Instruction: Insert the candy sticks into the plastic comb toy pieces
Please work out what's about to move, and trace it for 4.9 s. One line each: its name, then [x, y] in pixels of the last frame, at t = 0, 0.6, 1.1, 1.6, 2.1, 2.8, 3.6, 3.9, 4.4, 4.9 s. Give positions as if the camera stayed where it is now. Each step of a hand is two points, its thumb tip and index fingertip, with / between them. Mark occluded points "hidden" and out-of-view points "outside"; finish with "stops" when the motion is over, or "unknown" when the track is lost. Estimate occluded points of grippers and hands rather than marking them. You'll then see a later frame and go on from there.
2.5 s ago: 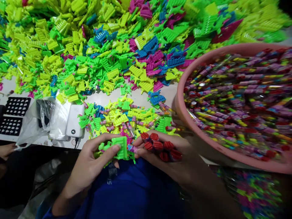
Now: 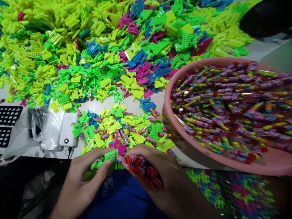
bunch of red-capped candy sticks: [143, 171] [139, 171] [149, 167] [133, 143] [149, 155] [155, 165] [137, 176] [142, 176] [158, 146] [155, 140]
green plastic comb toy: [107, 159] [105, 162] [107, 167] hidden hidden hidden hidden hidden hidden hidden
yellow plastic comb toy: hidden hidden hidden [78, 144] [96, 143] [106, 148] [101, 152] [100, 152] [95, 139] hidden
left hand: [111, 159]/[115, 152] [108, 162]/[113, 155] [112, 162]/[117, 160] [76, 134]/[68, 132] [99, 143]/[97, 138] [108, 144]/[102, 138] [106, 150]/[98, 146] [101, 150]/[93, 144] [92, 139]/[90, 138] [103, 111]/[103, 107]
right hand: [133, 166]/[123, 156] [134, 168]/[120, 163] [122, 171]/[126, 173] [113, 141]/[116, 137] [126, 148]/[130, 147] [127, 151]/[125, 151] [128, 166]/[119, 148] [128, 164]/[118, 150] [140, 138]/[137, 137] [139, 135]/[141, 133]

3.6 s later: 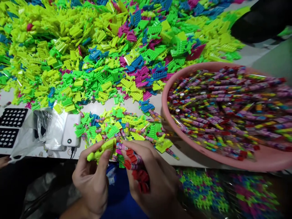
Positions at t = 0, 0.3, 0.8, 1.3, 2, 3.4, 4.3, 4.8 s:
bunch of red-capped candy sticks: [137, 170] [141, 169] [156, 144] [154, 139] [149, 145] [160, 157] [155, 159] [158, 152]
yellow plastic comb toy: [104, 149] [103, 149] [98, 138] hidden hidden hidden hidden hidden
left hand: [108, 147]/[101, 143] [104, 146]/[96, 142] [95, 138]/[93, 137] [105, 113]/[105, 109] [112, 89]/[108, 83] [118, 145]/[121, 137] [122, 147]/[121, 139] [116, 147]/[112, 140]
right hand: [129, 161]/[120, 144] [128, 160]/[119, 146] [140, 137]/[137, 136] [139, 135]/[140, 133] [133, 141]/[131, 141] [140, 147]/[136, 145] [142, 149]/[136, 148] [132, 145]/[139, 150]

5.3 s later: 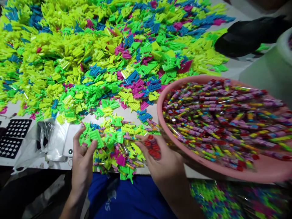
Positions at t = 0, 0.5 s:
bunch of red-capped candy sticks: [153, 148] [149, 163]
green plastic comb toy: [93, 137] [112, 152]
left hand: [95, 138]/[86, 128] [111, 153]/[108, 144]
right hand: [135, 139]/[138, 140] [124, 158]/[122, 151]

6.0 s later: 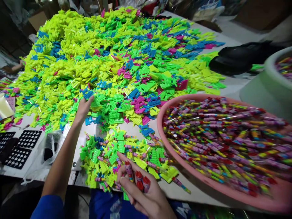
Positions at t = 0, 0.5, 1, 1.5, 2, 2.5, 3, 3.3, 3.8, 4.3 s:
bunch of red-capped candy sticks: [138, 178] [141, 172] [140, 173] [154, 172] [149, 176] [159, 191] [152, 196] [151, 187] [145, 189] [155, 173]
green plastic comb toy: hidden [86, 114] [115, 170] [125, 174] [119, 180] [116, 173] [112, 179] [111, 178] [108, 178] [118, 166]
green plastic comb toy: hidden hidden [97, 154] [107, 170] hidden hidden hidden hidden hidden [102, 173]
yellow plastic comb toy: hidden hidden [107, 169] [107, 190] [112, 201] hidden hidden hidden hidden [108, 189]
left hand: [94, 93]/[92, 95] [83, 105]/[80, 102] [105, 156]/[93, 141] [105, 158]/[104, 151] [117, 171]/[117, 170] [113, 168]/[114, 167] [110, 176]/[112, 171] [105, 174]/[108, 170] [105, 176]/[107, 172] [94, 163]/[104, 162]
right hand: [119, 173]/[114, 157] [122, 165]/[117, 154] [122, 161]/[120, 159] [131, 159]/[132, 159] [129, 165]/[127, 153] [131, 172]/[128, 175] [128, 172]/[125, 175] [125, 169]/[123, 175] [120, 173]/[118, 175] [128, 159]/[127, 163]

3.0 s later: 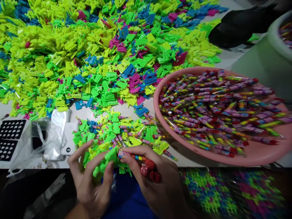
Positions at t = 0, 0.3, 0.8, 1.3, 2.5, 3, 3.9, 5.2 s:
bunch of red-capped candy sticks: [150, 170] [148, 162] [142, 165] [152, 148] [148, 145] [163, 149] [147, 159] [130, 160]
green plastic comb toy: [108, 160] [107, 159] [103, 160] [113, 147] hidden hidden hidden hidden
green plastic comb toy: hidden hidden hidden [97, 156] [124, 135] [140, 163] [112, 149] [107, 143]
yellow plastic comb toy: hidden hidden hidden [104, 169] hidden [116, 160] [109, 174] [107, 172]
left hand: [106, 158]/[107, 153] [100, 156]/[103, 152] [100, 159]/[102, 154] [87, 147]/[98, 145] unknown
right hand: [124, 152]/[121, 155] [121, 149]/[119, 155] [116, 153]/[114, 156] [124, 139]/[122, 143] [124, 140]/[127, 136] [133, 149]/[129, 155] [129, 147]/[120, 147] [127, 149]/[113, 143]

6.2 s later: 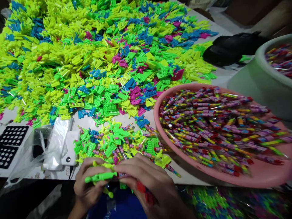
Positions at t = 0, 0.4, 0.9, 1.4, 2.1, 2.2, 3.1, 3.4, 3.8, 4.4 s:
bunch of red-capped candy sticks: [144, 191] [135, 168] [127, 170] [130, 173] [142, 152] [142, 153] [139, 178] [142, 175] [144, 181] [136, 172]
green plastic comb toy: [102, 177] [108, 160] [111, 158] [113, 160] [122, 141] [119, 142] hidden hidden hidden hidden
yellow plastic comb toy: [107, 167] [101, 188] [106, 185] [108, 184] [103, 159] [101, 159] [111, 173] [112, 177] [113, 174] [110, 162]
left hand: [104, 176]/[104, 169] [102, 156]/[101, 160] [108, 152]/[105, 162] [111, 153]/[107, 165] [101, 152]/[102, 147] [97, 152]/[95, 144] [112, 169]/[102, 151] [116, 171]/[106, 158] [116, 168]/[105, 161] [102, 159]/[96, 149]
right hand: [123, 173]/[112, 171] [119, 158]/[114, 159] [120, 165]/[118, 153] [123, 165]/[120, 153] [131, 147]/[127, 145] [134, 147]/[130, 143] [121, 173]/[114, 173] [126, 175]/[119, 173] [128, 175]/[120, 173] [124, 161]/[118, 162]

